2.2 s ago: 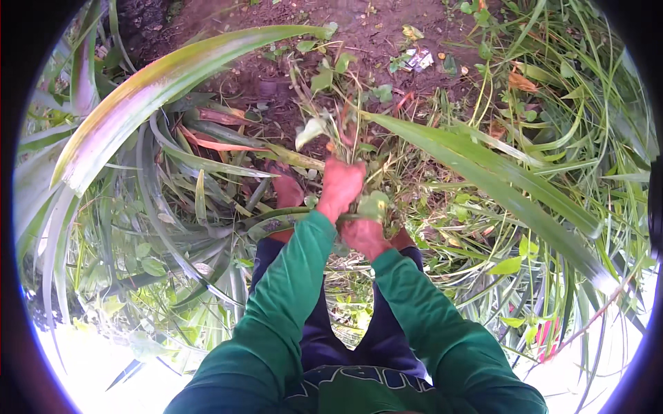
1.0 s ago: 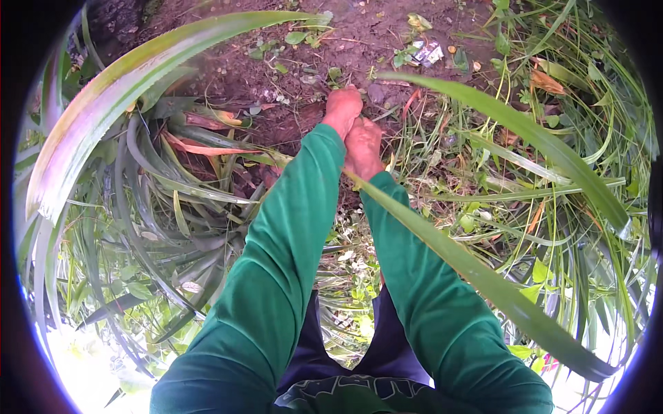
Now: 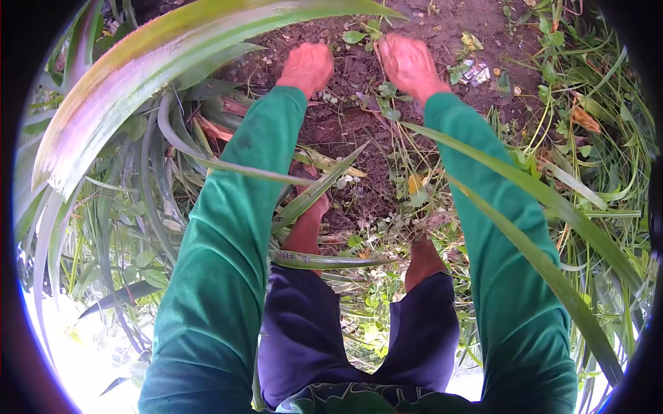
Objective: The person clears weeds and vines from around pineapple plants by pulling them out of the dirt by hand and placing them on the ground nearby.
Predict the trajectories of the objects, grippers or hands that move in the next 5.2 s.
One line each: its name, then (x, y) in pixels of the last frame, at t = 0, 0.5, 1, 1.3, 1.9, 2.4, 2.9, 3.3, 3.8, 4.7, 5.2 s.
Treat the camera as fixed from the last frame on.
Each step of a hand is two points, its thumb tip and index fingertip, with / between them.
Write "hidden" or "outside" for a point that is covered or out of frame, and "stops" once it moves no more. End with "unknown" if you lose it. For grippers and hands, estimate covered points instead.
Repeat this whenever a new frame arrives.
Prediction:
small green weed sprig: hidden (350, 41) (378, 104) (358, 198) hidden hidden hidden hidden hidden hidden hidden
short grass clump with roots: hidden hidden hidden hidden hidden (464, 168) (477, 163) (465, 170) (468, 167) (460, 176) (312, 195)
left hand: (327, 60)/(323, 65) (253, 88)/(245, 81) (368, 94)/(373, 72) (358, 173)/(350, 146) (397, 133)/(399, 143) (450, 121)/(421, 135) (485, 135)/(474, 136) (480, 133)/(465, 133) (485, 135)/(469, 134) (462, 173)/(457, 175) (317, 223)/(326, 224)
right hand: (378, 49)/(385, 52) (336, 65)/(329, 49) (371, 128)/(381, 117) (369, 214)/(370, 193) (455, 151)/(467, 144) (468, 140)/(485, 137) (469, 170)/(478, 168) (459, 166)/(439, 161) (464, 168)/(451, 184) (437, 208)/(427, 215) (410, 312)/(411, 279)

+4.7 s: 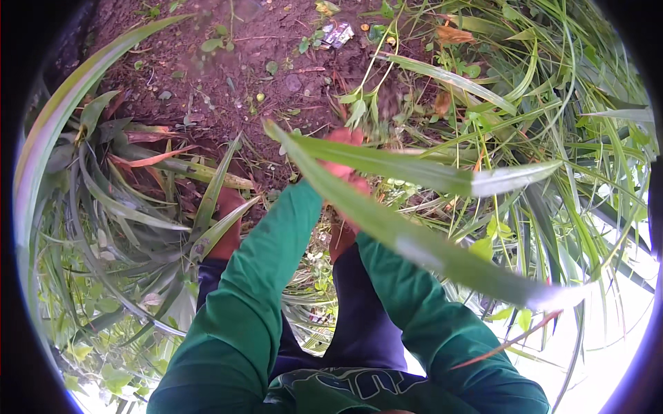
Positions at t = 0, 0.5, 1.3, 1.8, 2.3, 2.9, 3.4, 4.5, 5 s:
short grass clump with roots: (357, 140) (204, 194) (268, 170) (268, 170) (268, 170) (268, 170) (268, 170) hidden hidden
bunch of thin grass stalks: hidden hidden hidden hidden (500, 28) (500, 28) (452, 3) (352, 116) (352, 116)
left hand: (357, 136)/(355, 139) (216, 217)/(225, 216) (311, 267)/(300, 239) (314, 278)/(308, 256) (316, 276)/(318, 249) (321, 269)/(319, 242) (320, 263)/(317, 236) (317, 263)/(314, 236) (319, 263)/(320, 236)
right hand: (338, 175)/(334, 185) (289, 274)/(284, 242) (350, 124)/(350, 119) (320, 154)/(327, 157) (281, 126)/(298, 117) (424, 4)/outside (431, 28)/(441, 31) (455, 72)/(476, 47) (465, 67)/(469, 64)

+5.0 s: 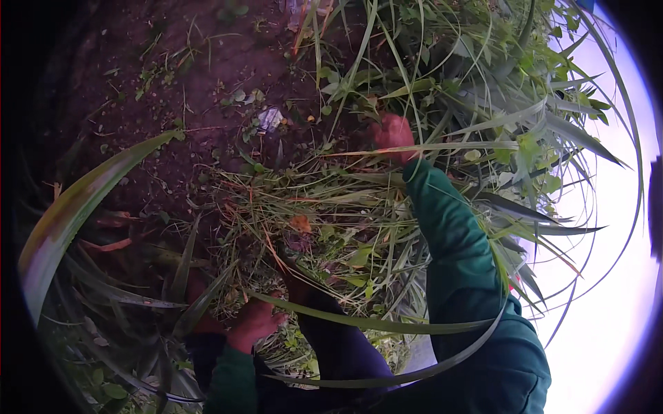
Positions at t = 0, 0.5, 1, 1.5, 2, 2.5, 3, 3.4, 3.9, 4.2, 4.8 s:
small-leaved weed stem: (368, 98) (333, 108) (267, 117) (267, 117) (267, 117) (267, 117) (267, 117) (267, 117) (267, 117) (267, 117) hidden
tall broad-leaved weed: hidden hidden hidden (522, 139) (522, 139) (526, 99) (438, 101) (366, 86) (264, 160) stops
left hand: (285, 318)/(279, 295) (287, 299)/(279, 278) (284, 303)/(275, 281) (286, 304)/(277, 280) (286, 302)/(278, 278) (284, 303)/(277, 279) (282, 298)/(274, 275) (282, 299)/(275, 277) (285, 299)/(278, 280) (280, 307)/(273, 288) (309, 272)/(301, 253)
right hand: (373, 127)/(376, 122) (335, 139)/(334, 148) (301, 113)/(325, 88) (335, 97)/(344, 99) (347, 155)/(340, 142) (376, 112)/(383, 103) (385, 128)/(384, 118) (385, 117)/(388, 112) (362, 198)/(380, 183) (406, 189)/(415, 153) (415, 190)/(418, 190)

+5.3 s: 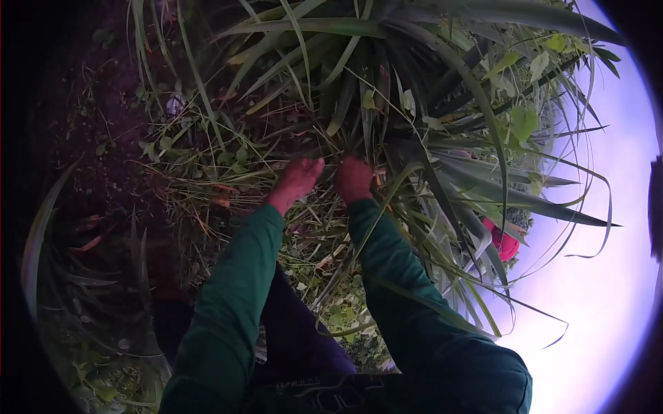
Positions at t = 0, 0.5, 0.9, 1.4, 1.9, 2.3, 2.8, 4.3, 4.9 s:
bundle of long grass blades: (352, 150) (337, 174) (300, 180) (297, 161) (286, 159) (311, 194) (242, 220) (163, 180) (163, 180)
left hand: (326, 162)/(318, 166) (346, 163)/(335, 164) (309, 158)/(298, 155) (308, 142)/(299, 142) (281, 157)/(280, 158) (329, 156)/(331, 161) (238, 239)/(238, 257) (224, 295)/(221, 281) (205, 308)/(200, 296)
right hand: (341, 170)/(348, 166) (309, 206)/(327, 185) (347, 181)/(374, 151) (366, 154)/(365, 157) (314, 143)/(309, 146) (312, 185)/(296, 190) (243, 286)/(244, 283) (372, 171)/(373, 173) (367, 117)/(373, 103)

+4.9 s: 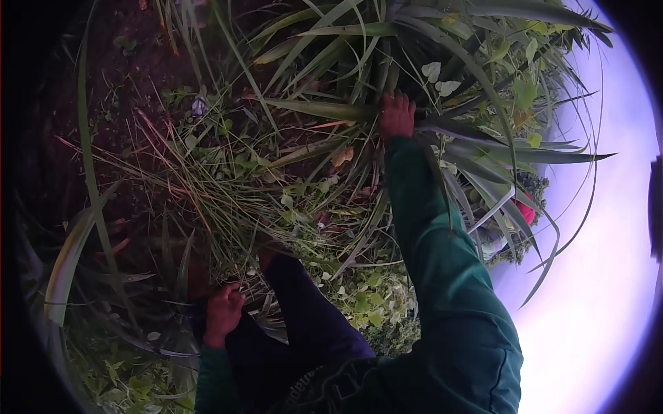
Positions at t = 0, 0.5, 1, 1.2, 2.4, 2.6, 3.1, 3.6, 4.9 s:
thin climbing vine: (439, 80) (444, 86) (422, 92) (420, 105) hidden hidden hidden hidden hidden
left hand: (244, 297)/(238, 286) (256, 290)/(250, 282) (251, 296)/(247, 288) (244, 301)/(240, 292) (236, 355)/(228, 341) (275, 364)/(274, 355) unknown
right hand: (385, 105)/(390, 92) (422, 129)/(425, 127) (407, 133)/(407, 135) (374, 131)/(373, 136) (351, 246)/(362, 219) (349, 258)/(352, 235) (332, 231)/(329, 213) (211, 196)/(207, 183) unknown

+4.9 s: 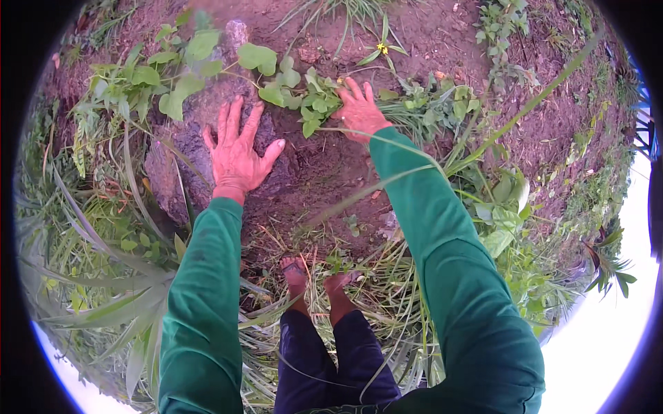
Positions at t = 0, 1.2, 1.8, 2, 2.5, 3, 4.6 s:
vine with heart-shaped leaves: (280, 88) (152, 58) (152, 58) (152, 58) (152, 58) (152, 58) hidden
gray-green leafy weed: (440, 103) (440, 103) (440, 103) (445, 103) (420, 113) (404, 176) hidden
right hand: (346, 120)/(340, 107) (341, 219)/(335, 195) (339, 153)/(342, 158) (401, 95)/(417, 85) (411, 122)/(416, 128) (393, 191)/(417, 186) (319, 234)/(320, 237)

